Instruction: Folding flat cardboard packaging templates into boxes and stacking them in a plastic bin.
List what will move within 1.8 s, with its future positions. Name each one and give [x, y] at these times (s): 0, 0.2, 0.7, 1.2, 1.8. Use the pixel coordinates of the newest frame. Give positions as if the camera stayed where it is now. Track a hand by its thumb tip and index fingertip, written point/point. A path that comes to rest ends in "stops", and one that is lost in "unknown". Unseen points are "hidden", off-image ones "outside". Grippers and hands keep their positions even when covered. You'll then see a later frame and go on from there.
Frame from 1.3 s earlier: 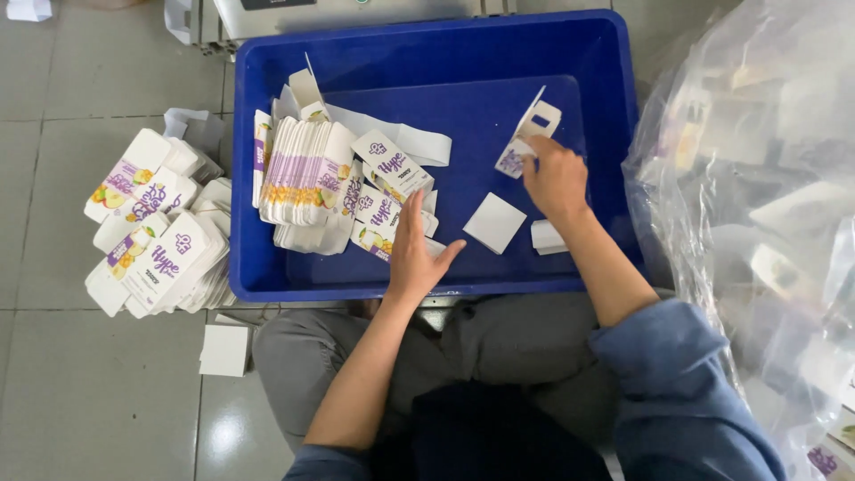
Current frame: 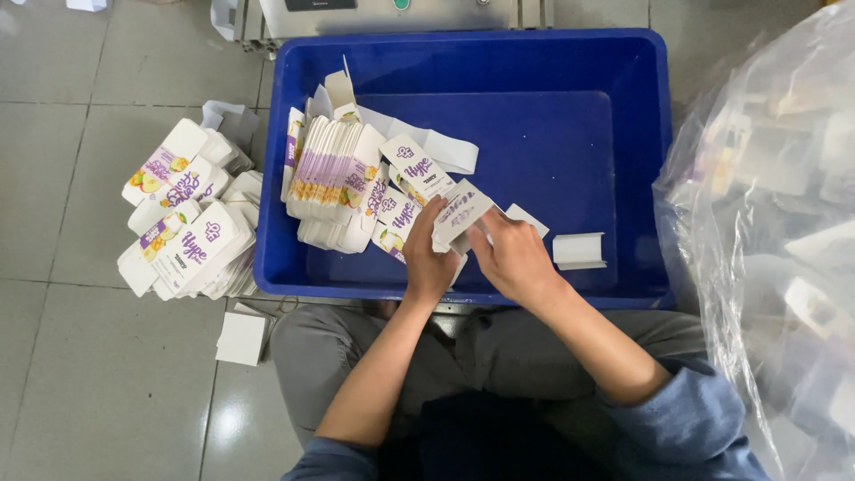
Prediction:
white and purple folded carton: [462, 216] [468, 220] [467, 217] [563, 153] [582, 172]
left hand: [461, 229]/[446, 201] [463, 229]/[452, 203] [465, 235]/[449, 202] [482, 251]/[455, 205] [379, 206]/[348, 191]
right hand: [473, 237]/[475, 230] [479, 240]/[487, 245] [461, 241]/[473, 216] [563, 173]/[570, 168] [432, 202]/[458, 164]

